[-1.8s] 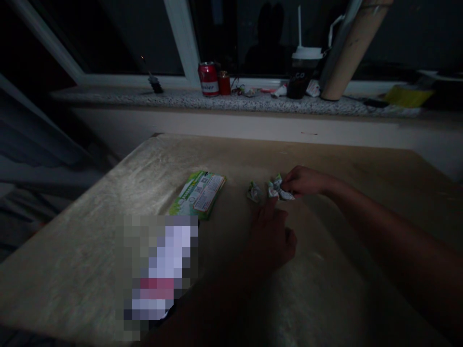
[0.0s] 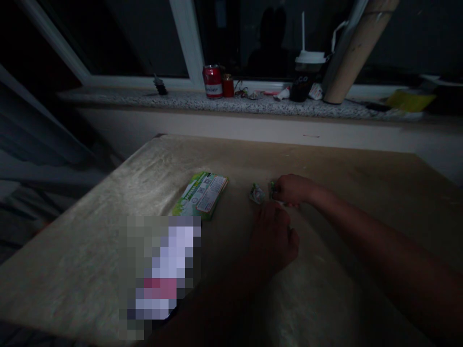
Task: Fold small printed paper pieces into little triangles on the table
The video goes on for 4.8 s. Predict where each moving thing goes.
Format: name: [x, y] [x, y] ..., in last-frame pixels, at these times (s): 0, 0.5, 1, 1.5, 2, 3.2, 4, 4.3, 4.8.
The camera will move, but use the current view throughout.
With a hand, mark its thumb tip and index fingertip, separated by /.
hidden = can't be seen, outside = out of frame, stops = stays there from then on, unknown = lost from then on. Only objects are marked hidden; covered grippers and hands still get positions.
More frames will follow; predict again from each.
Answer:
folded green and white paper piece: [274, 189] [266, 183] [270, 187] stops
printed paper slip with yellow stripe: [211, 194] [211, 194] [211, 194] [211, 194] [211, 194] [209, 194] [226, 199] [299, 225] [307, 239]
left hand: [292, 232]/[292, 226] [289, 230]/[288, 225] [223, 205]/[218, 200] [209, 205]/[207, 207] [208, 201]/[205, 203] [205, 209]/[210, 211] [238, 205]/[226, 212] [310, 222]/[302, 227] [300, 231]/[290, 223]
right hand: [275, 198]/[285, 207] [266, 187]/[271, 189] [290, 208]/[292, 214] [296, 226]/[299, 236] [295, 227]/[299, 238] [296, 230]/[300, 240] [294, 236]/[293, 236] [309, 240]/[296, 211] [307, 234]/[306, 223]

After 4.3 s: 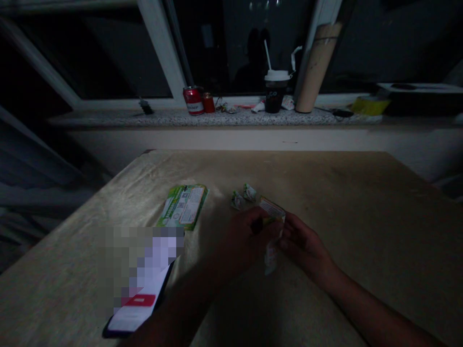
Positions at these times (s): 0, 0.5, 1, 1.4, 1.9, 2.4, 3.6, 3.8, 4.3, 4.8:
printed paper slip with yellow stripe: [273, 228] [280, 236] [281, 241] [280, 244] [280, 245] [280, 245] [277, 242] stops
left hand: [281, 224]/[276, 230] [275, 234]/[270, 227] [276, 238]/[273, 240] [273, 234]/[272, 232] [272, 233]/[271, 233] [272, 234]/[271, 234] [269, 228]/[269, 230] stops
right hand: [280, 241]/[271, 215] [280, 236]/[282, 225] [287, 231]/[289, 234] [286, 234]/[288, 236] [285, 236]/[288, 238] [284, 236]/[289, 239] [274, 247]/[280, 220] stops

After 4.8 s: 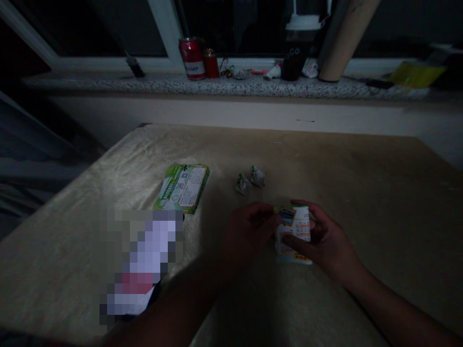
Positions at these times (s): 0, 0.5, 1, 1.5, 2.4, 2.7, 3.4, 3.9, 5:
left hand: [280, 218]/[277, 216] [283, 233]/[277, 212] [281, 230]/[275, 211] [282, 231]/[276, 213] [280, 228]/[274, 210] [276, 227]/[271, 214] [267, 226]/[269, 226] [268, 225]/[270, 225] [266, 238]/[274, 218]
right hand: [284, 237]/[292, 207] [285, 236]/[294, 206] [285, 235]/[294, 205] [285, 235]/[293, 206] [286, 234]/[294, 206] [285, 233]/[294, 205] [290, 223]/[292, 212] [282, 228]/[283, 226] [282, 230]/[278, 229]

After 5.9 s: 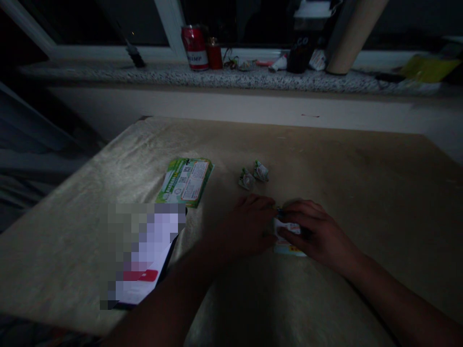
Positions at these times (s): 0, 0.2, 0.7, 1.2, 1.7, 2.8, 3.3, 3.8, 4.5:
left hand: [275, 236]/[280, 216] [268, 232]/[277, 212] [267, 234]/[275, 211] [268, 233]/[274, 211] [267, 233]/[275, 208] [267, 234]/[275, 213] [271, 235]/[274, 212] [272, 237]/[274, 213] [268, 226]/[266, 221]

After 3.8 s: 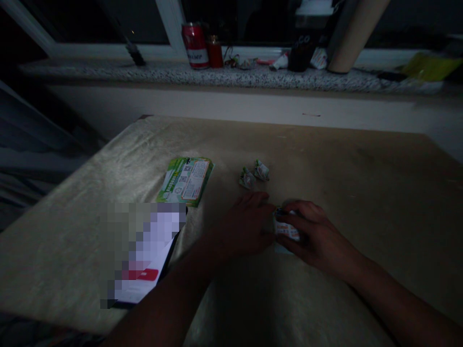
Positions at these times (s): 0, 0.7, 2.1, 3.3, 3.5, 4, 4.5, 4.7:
left hand: [273, 236]/[274, 212] [269, 225]/[267, 221] [273, 223]/[266, 222] [273, 221]/[266, 223] [272, 220]/[267, 222] [273, 222]/[266, 222] [272, 222]/[267, 222] [271, 222]/[267, 216]
right hand: [282, 237]/[277, 222] [281, 237]/[278, 222] [302, 224]/[298, 230] [302, 226]/[298, 226] [302, 227]/[298, 228] [305, 238]/[298, 227] [302, 235]/[299, 217] [298, 228]/[296, 208]

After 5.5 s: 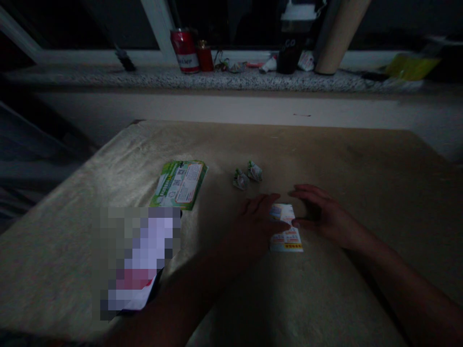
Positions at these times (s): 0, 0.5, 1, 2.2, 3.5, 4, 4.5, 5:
printed paper slip with yellow stripe: [286, 227] [287, 228] [287, 229] [291, 232] [298, 206] [294, 224] stops
left hand: [279, 232]/[288, 227] [279, 234]/[291, 231] [275, 231]/[286, 223] [287, 218]/[283, 222] [266, 198]/[265, 200] [285, 216]/[287, 217] [282, 216]/[282, 218] [284, 214]/[282, 215]
right hand: [294, 219]/[290, 197] [291, 200]/[294, 183] [292, 216]/[291, 211] [296, 219]/[295, 217] [306, 212]/[305, 209] [297, 215]/[291, 210] stops

